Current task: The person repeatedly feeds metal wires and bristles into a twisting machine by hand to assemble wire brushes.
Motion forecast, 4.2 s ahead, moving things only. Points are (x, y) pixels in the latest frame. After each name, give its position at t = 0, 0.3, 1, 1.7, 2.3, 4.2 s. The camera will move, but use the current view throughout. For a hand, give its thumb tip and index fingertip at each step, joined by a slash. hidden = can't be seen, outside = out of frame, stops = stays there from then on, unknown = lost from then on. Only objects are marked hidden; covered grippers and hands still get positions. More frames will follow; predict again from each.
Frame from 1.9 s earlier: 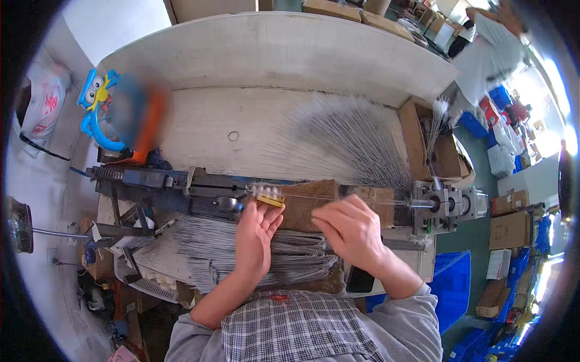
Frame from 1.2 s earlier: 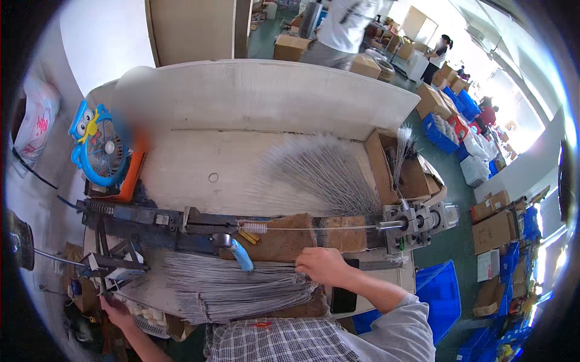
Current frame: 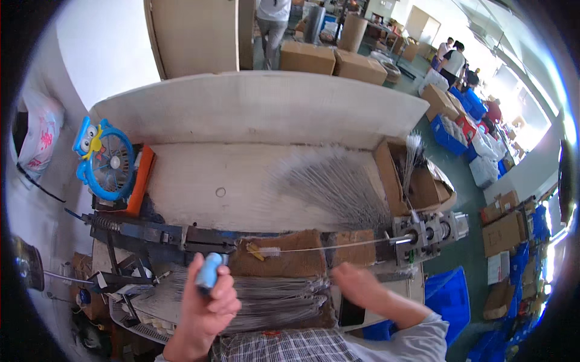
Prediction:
light blue lever handle: (209, 271) (186, 266) (186, 266) (257, 270) (234, 266) hidden
small yellow wooden bristle clip: (255, 252) (255, 252) (255, 252) hidden hidden (267, 240)
left hand: (202, 258)/(224, 274) (252, 272)/(268, 276) (310, 260)/(308, 251) (238, 261)/(243, 276) (256, 268)/(247, 264) (251, 248)/(258, 248)
right hand: (344, 281)/(340, 273) (424, 225)/(421, 218) (359, 243)/(358, 236) (247, 244)/(248, 240) (262, 264)/(258, 253) (280, 241)/(279, 231)

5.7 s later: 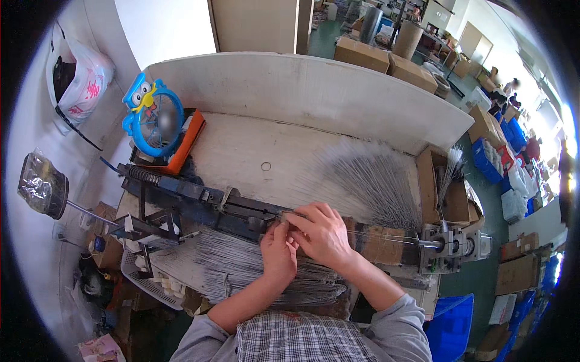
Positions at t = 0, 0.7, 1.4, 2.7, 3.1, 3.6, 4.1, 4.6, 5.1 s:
light blue lever handle: hidden hidden hidden (288, 250) (288, 250) (288, 250) (270, 239) (227, 228) (227, 228)
wire brush stem: (355, 233) (355, 233) (355, 233) (355, 233) (355, 233) (355, 233) (355, 233) (369, 223) hidden
wire brush stem: hidden hidden hidden hidden hidden hidden hidden (437, 222) (360, 236)
tuft of white bristles: (285, 218) (289, 217) (292, 217) (313, 226) (313, 226) (313, 226) (313, 226) hidden hidden
left hand: (287, 221)/(289, 219) (279, 224)/(296, 221) (284, 223)/(294, 219) (247, 249)/(248, 236) (146, 254)/(147, 255) (209, 261)/(206, 249) (267, 225)/(280, 242) (331, 235)/(333, 228) (330, 212)/(337, 199)
right hand: (299, 232)/(294, 217) (296, 241)/(291, 223) (301, 243)/(299, 227) (323, 280)/(324, 271) (322, 272)/(324, 269) (337, 274)/(334, 268) (350, 276)/(349, 269) (462, 240)/(460, 232) (408, 242)/(409, 236)

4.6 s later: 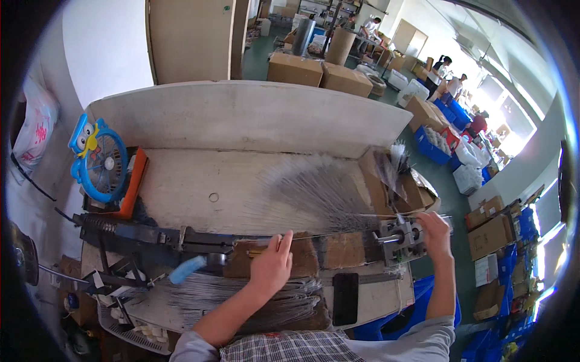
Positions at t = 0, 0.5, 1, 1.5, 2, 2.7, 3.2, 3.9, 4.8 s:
light blue lever handle: (188, 269) (188, 269) (186, 272) (243, 273) (231, 272) (234, 274) (234, 274) (234, 274) hidden
small yellow wooden bristle clip: (256, 253) (256, 253) (256, 253) (256, 253) (256, 253) (256, 253) (277, 275) (303, 247) (246, 247)
wire brush stem: (390, 215) (321, 246) (308, 246) (319, 248) (306, 247) stops
tuft of white bristles: hidden hidden hidden hidden hidden hidden (168, 288) (274, 246) (247, 249)
left hand: (288, 254)/(288, 247) (282, 232)/(286, 219) (198, 268)/(216, 275) (250, 269)/(241, 276) (226, 275)/(219, 270) (150, 285)/(158, 287) (170, 291)/(173, 292) (272, 251)/(277, 249) (246, 252)/(256, 254)
right hand: (418, 226)/(414, 220) (365, 242)/(364, 236) (242, 250)/(242, 243) (253, 254)/(252, 252) (482, 282)/(433, 326) (271, 304)/(268, 300) (282, 272)/(280, 263) (310, 248)/(307, 239) (260, 245)/(259, 238)

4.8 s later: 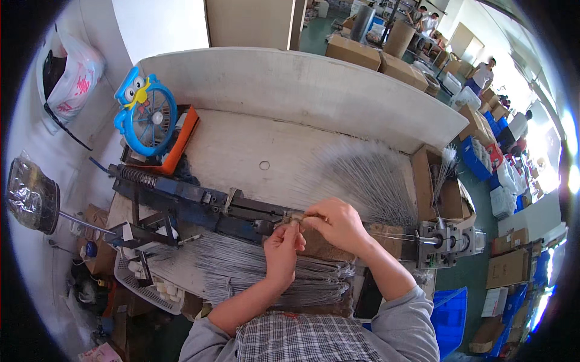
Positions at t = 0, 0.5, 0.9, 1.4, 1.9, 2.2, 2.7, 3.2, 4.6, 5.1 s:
tuft of white bristles: (295, 222) (296, 216) (294, 216) (298, 217) (294, 217) (298, 217) (295, 217) (295, 217) (316, 220) (316, 220)
left hand: (294, 224)/(302, 228) (278, 222)/(291, 222) (294, 224)/(297, 221) (290, 225)/(301, 222) (291, 225)/(297, 222) (283, 224)/(296, 221) (294, 226)/(298, 221) (283, 225)/(295, 221) (222, 249)/(226, 242) (128, 266)/(137, 268)
right hand: (310, 219)/(310, 213) (299, 227)/(304, 212) (309, 229)/(307, 218) (305, 243)/(301, 230) (303, 236)/(303, 215) (300, 246)/(297, 225) (305, 235)/(303, 214) (302, 236)/(301, 213) (328, 282)/(330, 267) (358, 265)/(358, 261)

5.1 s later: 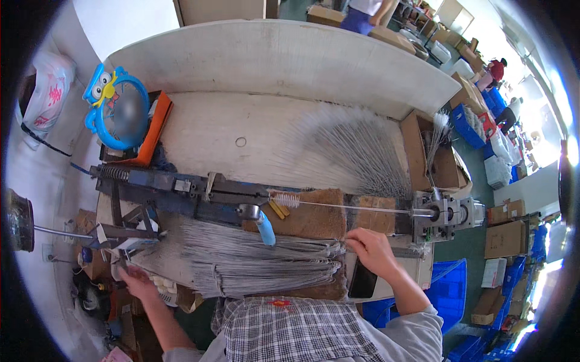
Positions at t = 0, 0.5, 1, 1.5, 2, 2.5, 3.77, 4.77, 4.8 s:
light blue lever handle: (266, 229) (266, 229) (236, 228) (254, 229) (228, 224) (199, 217) (257, 227) stops
small yellow wooden bristle clip: (279, 209) (279, 209) (279, 209) (279, 209) hidden hidden (289, 222) (334, 219) (332, 220)
wire brush stem: (342, 206) (342, 206) (342, 206) (369, 147) hidden hidden hidden hidden hidden
wire brush stem: hidden hidden hidden (370, 185) (353, 200) (345, 207) stops
tuft of white bristles: (286, 200) (286, 200) (286, 200) (353, 108) hidden hidden hidden hidden hidden
tuft of white bristles: hidden hidden hidden hidden hidden hidden (166, 231) (311, 199) (308, 198)
left hand: (119, 266)/(128, 265) (239, 232)/(243, 225) (236, 210)/(256, 229) (316, 208)/(316, 203) (314, 171)/(316, 164) (215, 213)/(240, 227) (164, 232)/(175, 233) (307, 205)/(311, 203) (303, 205)/(308, 203)
right hand: (349, 242)/(348, 238) (356, 249)/(348, 241) (381, 238)/(379, 231) (400, 192)/(400, 187) (371, 207)/(371, 200) (267, 199)/(266, 193) (292, 227)/(293, 218) (344, 219)/(341, 208) (344, 219)/(341, 208)

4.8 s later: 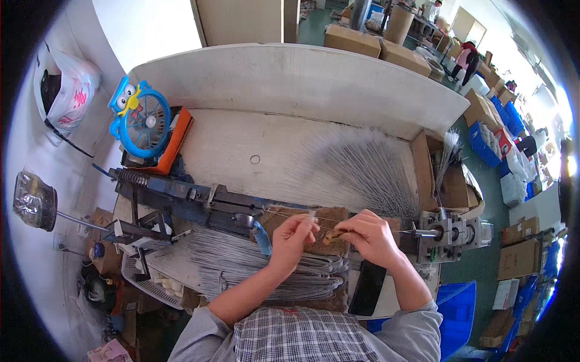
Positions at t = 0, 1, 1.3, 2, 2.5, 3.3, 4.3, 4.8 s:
small yellow wooden bristle clip: (333, 236) (283, 214) (275, 211) (280, 212) (283, 214) (281, 213) (277, 209) (280, 214)
tuft of white bristles: (312, 214) (278, 211) (274, 210) (281, 209) stops
left hand: (306, 221)/(311, 219) (268, 215)/(281, 213) (276, 216)/(279, 212) (274, 219)/(285, 214) (269, 218)/(281, 215) (281, 219)/(282, 212) (271, 215)/(280, 216) (259, 217)/(278, 212)
right hand: (344, 235)/(341, 225) (284, 222)/(288, 205) (291, 223)/(287, 209) (287, 234)/(285, 215) (283, 238)/(280, 221) (291, 228)/(291, 209) (287, 231)/(283, 211) (307, 225)/(306, 209)

